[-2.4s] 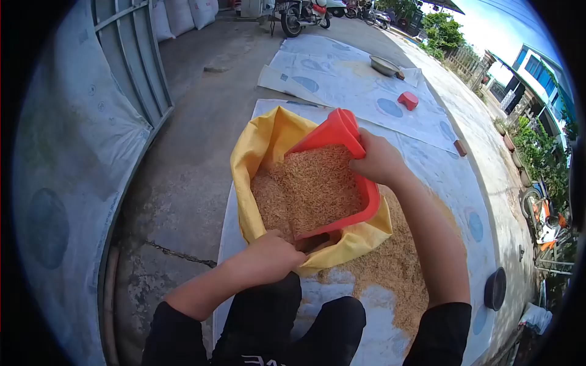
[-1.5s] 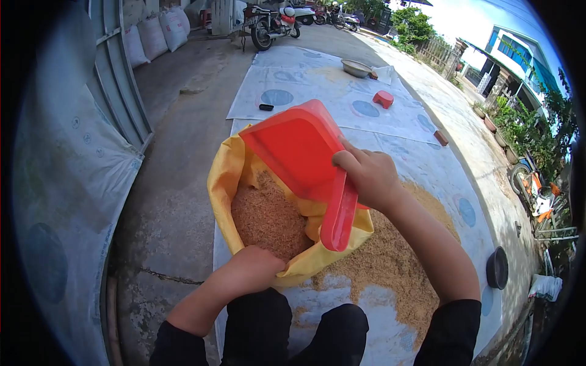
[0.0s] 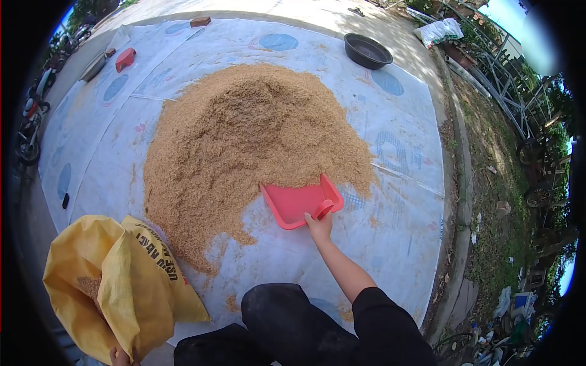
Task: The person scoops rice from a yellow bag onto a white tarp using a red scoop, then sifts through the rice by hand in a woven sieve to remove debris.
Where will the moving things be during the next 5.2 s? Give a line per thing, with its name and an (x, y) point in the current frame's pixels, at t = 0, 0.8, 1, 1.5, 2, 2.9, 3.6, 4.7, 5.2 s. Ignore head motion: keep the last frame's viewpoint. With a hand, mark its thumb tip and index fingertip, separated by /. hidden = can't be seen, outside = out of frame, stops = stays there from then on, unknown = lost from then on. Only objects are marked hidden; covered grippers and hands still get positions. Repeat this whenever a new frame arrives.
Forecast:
red plastic scoop: (300, 201) (299, 216) (298, 213) (293, 215) (175, 176) (61, 304) hidden (314, 233) (280, 200)
yellow sack: (114, 284) (111, 285) (101, 289) (85, 316) (74, 332) (87, 343) (91, 341) (114, 279) (127, 273)
left hand: (132, 358)/(124, 345) (131, 351)/(126, 342) (134, 351)/(131, 346) outside/(129, 361) outside (95, 360)/(80, 344) (92, 358)/(79, 344) (131, 328)/(102, 305) (130, 316)/(102, 299)
right hand: (307, 214)/(319, 208) (307, 232)/(318, 226) (308, 227)/(317, 220) (317, 234)/(326, 223) (221, 173)/(220, 149) unknown

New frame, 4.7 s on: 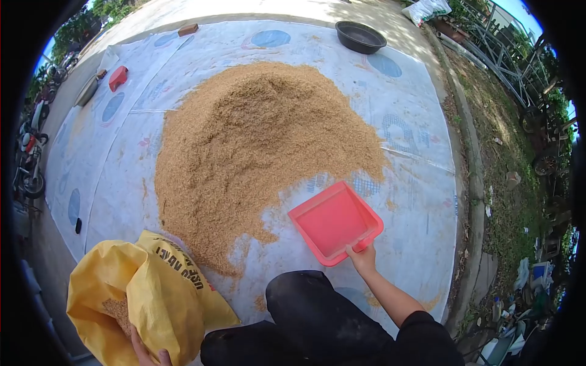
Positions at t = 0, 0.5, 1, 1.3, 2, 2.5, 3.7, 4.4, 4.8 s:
red plastic scoop: (335, 222) (295, 197) (293, 194) (299, 201) (315, 204) (298, 161) (152, 299) (145, 273) (275, 215)
yellow sack: (142, 297) (152, 292) (149, 297) (144, 301) (137, 304) (126, 310) (144, 323) (144, 329) (149, 314)
left hand: (166, 345)/(133, 326) (164, 332)/(132, 319) (161, 333)/(131, 319) (158, 334)/(130, 319) (165, 343)/(137, 328) (171, 357)/(149, 333) outside outside outside
right hand: (346, 245)/(358, 238) (301, 207)/(314, 204) (298, 200)/(311, 198) (306, 210)/(318, 203) (327, 226)/(335, 219) (294, 204)/(306, 192) (96, 354)/(81, 341) (85, 349)/(65, 331) (281, 263)/(305, 239)

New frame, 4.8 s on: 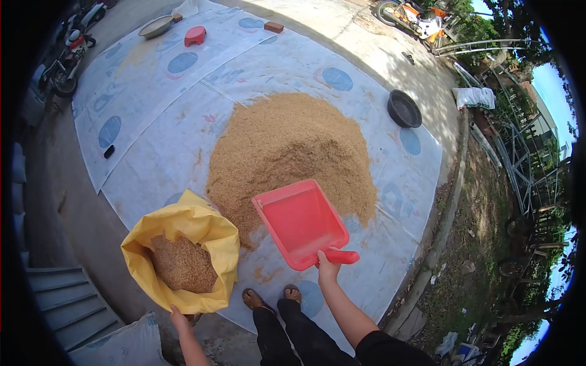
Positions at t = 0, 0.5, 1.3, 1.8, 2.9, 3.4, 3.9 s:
red plastic scoop: (300, 224) (304, 239) (300, 238) (304, 234) (304, 234) (304, 234) hidden
yellow sack: (183, 256) (183, 257) (192, 240) (192, 240) (192, 240) (192, 240) hidden
left hand: (171, 304)/(179, 303) (177, 304)/(186, 303) (229, 344)/(215, 338) outside (88, 329)/(92, 330) (56, 209)/(57, 220) (76, 66)/(72, 73)
right hand: (319, 252)/(329, 247) (304, 248)/(313, 249) (295, 258)/(315, 252) (327, 284)/(346, 255) (104, 238)/(111, 209) (114, 101)/(130, 83) (119, 25)/(124, 25)

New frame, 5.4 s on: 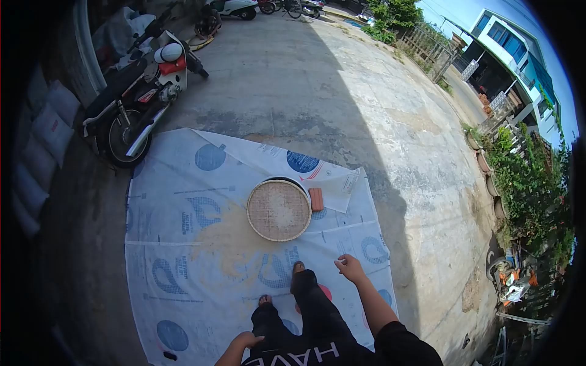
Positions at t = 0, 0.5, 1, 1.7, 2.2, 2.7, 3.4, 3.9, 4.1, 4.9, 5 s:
round woven sieve: (279, 210) (279, 210) (279, 212) (277, 219) (254, 233) (246, 246) (248, 255) (250, 251) (251, 250) (255, 245) (255, 243)

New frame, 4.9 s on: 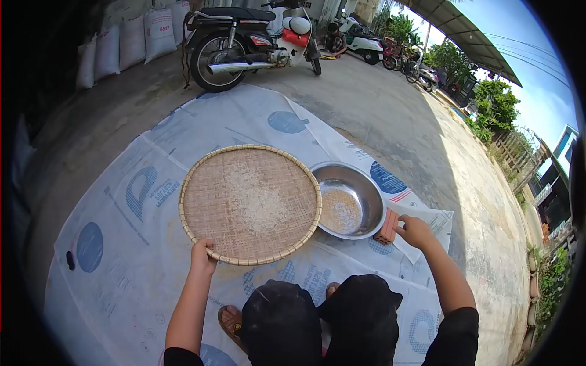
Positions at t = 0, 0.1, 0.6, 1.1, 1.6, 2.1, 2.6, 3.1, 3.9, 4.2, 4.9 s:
round woven sieve: (250, 204) (255, 202) (274, 204) (271, 215) (271, 224) (275, 232) stops
steel basin: (344, 201) (344, 201) (344, 201) (344, 201) (344, 201) (344, 201) (343, 207) (350, 220) stops
left hand: (211, 243)/(212, 235) (213, 240)/(213, 230) (223, 239)/(225, 229) (214, 228)/(216, 230) (220, 239)/(221, 240) (224, 247)/(224, 248) stops
right hand: (396, 228)/(401, 222) (370, 222)/(376, 214) (325, 188)/(322, 191) (325, 204)/(327, 206) (326, 215)/(329, 219) (327, 219)/(331, 227) (329, 228)/(335, 235) (325, 223)/(328, 214) (292, 221)/(293, 220) (296, 218)/(296, 218) (311, 215)/(314, 214)

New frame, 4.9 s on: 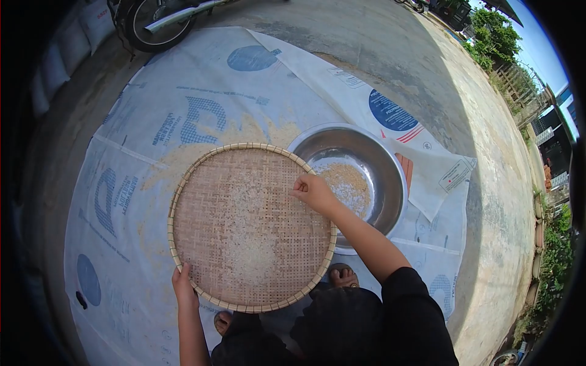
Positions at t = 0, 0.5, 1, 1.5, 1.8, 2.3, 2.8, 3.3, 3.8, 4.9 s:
round woven sieve: (252, 227) (253, 230) (253, 237) (257, 234) (256, 235) (259, 230) (262, 220) (271, 212) (267, 215) (264, 213)
left hand: (186, 263)/(189, 259) (189, 269)/(191, 263) (197, 283)/(200, 279) (200, 285)/(206, 282) (201, 286)/(205, 283) (216, 285)/(218, 282) (197, 260)/(214, 263) (188, 231)/(169, 225) (199, 205)/(201, 202) (227, 204)/(226, 199)
right hand: (293, 195)/(297, 192) (341, 204)/(349, 189) (290, 243)/(287, 237) (282, 250)/(284, 245) (356, 197)/(363, 182) (329, 197)/(333, 199) (337, 207)/(337, 208) stops

